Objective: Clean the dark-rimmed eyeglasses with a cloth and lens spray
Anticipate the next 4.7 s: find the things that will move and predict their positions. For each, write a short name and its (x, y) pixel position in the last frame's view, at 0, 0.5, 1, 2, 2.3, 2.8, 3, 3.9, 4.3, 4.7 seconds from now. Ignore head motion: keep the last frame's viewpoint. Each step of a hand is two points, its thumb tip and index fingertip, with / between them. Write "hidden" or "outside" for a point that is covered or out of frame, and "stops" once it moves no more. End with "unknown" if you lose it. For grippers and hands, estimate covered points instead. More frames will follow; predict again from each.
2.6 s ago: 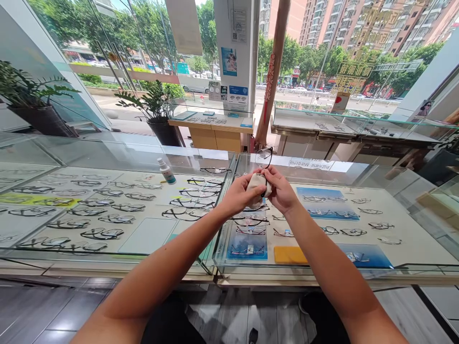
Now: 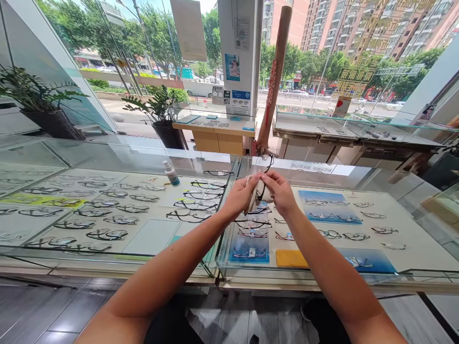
dark-rimmed eyeglasses: (263, 176) (263, 181) (259, 183) (259, 182) (257, 184) (256, 185) (257, 185) (256, 185) (253, 187) (253, 187)
beige cleaning cloth: (253, 193) (254, 180) (251, 181) (249, 176) (248, 177) (245, 182) (246, 182) (247, 175) (248, 176) (245, 180)
left hand: (261, 174)/(265, 183) (250, 166)/(257, 173) (252, 170)/(257, 178) (259, 179)/(258, 173) (260, 179)/(258, 175) (253, 169)/(252, 179) (251, 167)/(254, 178) (260, 180)/(256, 173) (258, 174)/(253, 178) (249, 166)/(252, 179)
right hand: (262, 175)/(262, 178) (267, 178)/(267, 182) (261, 182)/(261, 187) (260, 181)/(260, 187) (258, 183)/(258, 189) (257, 185)/(257, 191) (257, 185)/(258, 191) (255, 184)/(255, 188) (252, 188)/(250, 182) (251, 187)/(251, 182)

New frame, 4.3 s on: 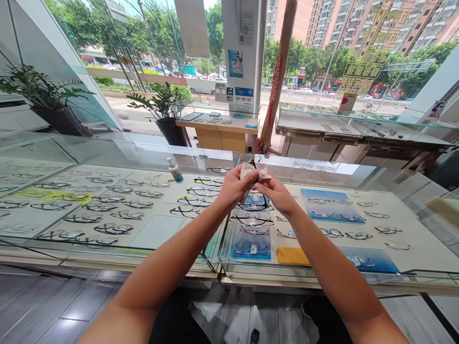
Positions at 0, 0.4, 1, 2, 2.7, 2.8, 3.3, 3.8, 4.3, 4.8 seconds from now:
dark-rimmed eyeglasses: (255, 184) (255, 185) (255, 184) (265, 174) (258, 164) (255, 156) (254, 137) (288, 98) stops
beige cleaning cloth: (250, 173) (248, 177) (248, 174) (240, 173) (230, 170) (227, 168) (223, 153) (231, 121) stops
left hand: (261, 172)/(255, 176) (252, 163)/(254, 176) (260, 171)/(254, 175) (261, 179)/(251, 154) (253, 168)/(239, 147) (247, 161)/(232, 145) (249, 144)/(225, 121) (275, 113)/(244, 69) (276, 123)/(252, 88) unknown
right hand: (254, 185)/(252, 180) (253, 184)/(253, 180) (252, 185)/(253, 185) (268, 174)/(270, 181) (309, 154)/(302, 160) (308, 155)/(300, 165) (275, 158)/(291, 143) (301, 122)/(329, 80) (311, 117)/(330, 83) (306, 121)/(325, 84)

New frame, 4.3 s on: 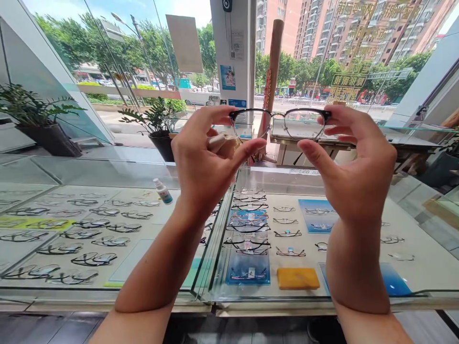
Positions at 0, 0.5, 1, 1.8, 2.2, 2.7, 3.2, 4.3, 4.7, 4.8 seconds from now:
beige cleaning cloth: (223, 145) (220, 145) (216, 146) (216, 145) (215, 140) (212, 138) (217, 144) stops
right hand: (304, 143)/(321, 106) (299, 144)/(316, 106) (298, 146)/(310, 114) (298, 146)/(308, 113) (298, 146)/(307, 108) (297, 147)/(305, 109) (294, 148)/(307, 113) (297, 145)/(314, 109) stops

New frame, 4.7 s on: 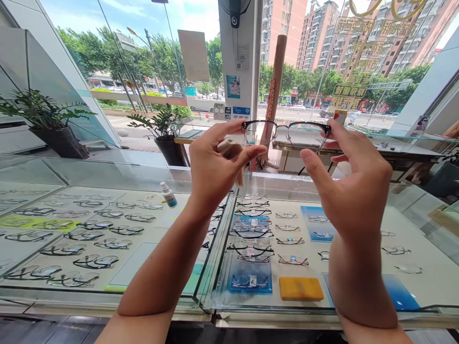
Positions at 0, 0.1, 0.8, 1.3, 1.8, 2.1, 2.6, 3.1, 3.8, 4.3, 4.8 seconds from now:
dark-rimmed eyeglasses: (284, 132) (284, 132) (282, 131) (282, 131) (278, 124) (273, 124) (274, 128) (274, 129) (280, 132) (279, 132) (284, 148)
beige cleaning cloth: (230, 151) (230, 151) (227, 152) (226, 152) (231, 153) (230, 152) (227, 155) (227, 155) (233, 154) (235, 153) (248, 158)
left hand: (268, 149)/(251, 124) (267, 149)/(250, 122) (265, 153)/(246, 119) (269, 152)/(248, 117) (266, 148)/(240, 108) (264, 145)/(235, 104) (263, 149)/(223, 104) (265, 148)/(225, 101) (270, 152)/(240, 113) (269, 149)/(243, 109) (278, 161)/(265, 121)
right hand: (303, 154)/(320, 117) (304, 154)/(320, 117) (304, 155)/(314, 121) (305, 154)/(313, 123) (302, 149)/(326, 97) (298, 149)/(319, 101) (324, 139)/(313, 113) (330, 139)/(320, 109) (334, 134)/(315, 125) (325, 137)/(310, 130) (292, 152)/(288, 155)

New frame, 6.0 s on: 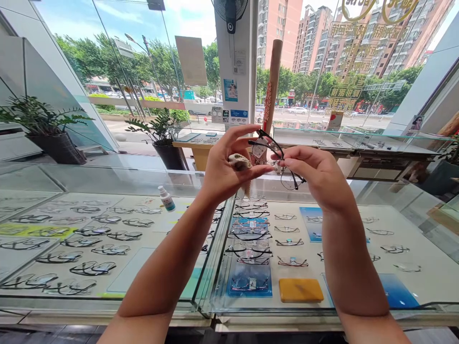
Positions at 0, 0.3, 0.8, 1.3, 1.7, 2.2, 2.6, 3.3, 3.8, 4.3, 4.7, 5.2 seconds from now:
dark-rimmed eyeglasses: (276, 160) (283, 156) (277, 158) (284, 150) (271, 149) (262, 157) (238, 181) (218, 195) (228, 184) (241, 169) (258, 192) (260, 197)
beige cleaning cloth: (240, 163) (230, 158) (237, 161) (234, 158) (245, 167) (241, 160) (227, 178) hidden hidden (228, 170) (244, 202) (245, 205)
left hand: (278, 173)/(261, 128) (261, 154)/(256, 132) (263, 154)/(250, 162) (260, 150)/(250, 159) (274, 155)/(270, 164) (258, 161)/(256, 164) (230, 182)/(229, 182) (207, 201)/(206, 200) (217, 195)/(217, 192) (242, 170)/(237, 173) (261, 192)/(254, 196) (263, 200)/(257, 201)
right hand: (281, 161)/(281, 165) (288, 155)/(286, 161) (284, 159)/(282, 164) (291, 153)/(288, 159) (274, 158)/(267, 159) (281, 159)/(272, 160) (317, 137)/(302, 160) (307, 168)/(331, 184) (311, 160)/(315, 188) (271, 169)/(291, 189) (275, 189)/(277, 196) (260, 203)/(262, 207)

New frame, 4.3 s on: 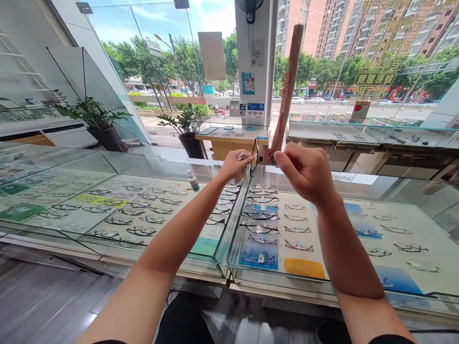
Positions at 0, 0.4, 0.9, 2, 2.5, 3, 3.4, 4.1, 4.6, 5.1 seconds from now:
dark-rimmed eyeglasses: (254, 158) (268, 177) (269, 183) (272, 182) (273, 185) (273, 184) (278, 177) (270, 169) (275, 182) (274, 183)
beige cleaning cloth: (242, 158) (256, 186) (256, 188) (259, 191) (261, 194) (261, 193) (259, 191) (256, 189) (260, 192) (260, 192)
left hand: (254, 158)/(250, 161) (271, 177)/(265, 182) (272, 184)/(267, 186) (270, 185)/(267, 189) (272, 188)/(270, 191) (274, 187)/(270, 192) (271, 183)/(268, 187) (264, 177)/(261, 181) (271, 185)/(268, 187) (272, 186)/(270, 189)
right hand: (276, 153)/(294, 171) (283, 176)/(286, 183) (269, 187)/(271, 191) (288, 176)/(299, 171) (276, 185)/(294, 169) (278, 184)/(293, 167) (288, 187)/(289, 169) (281, 187)/(280, 181) (266, 193)/(266, 184) (268, 192)/(265, 187)

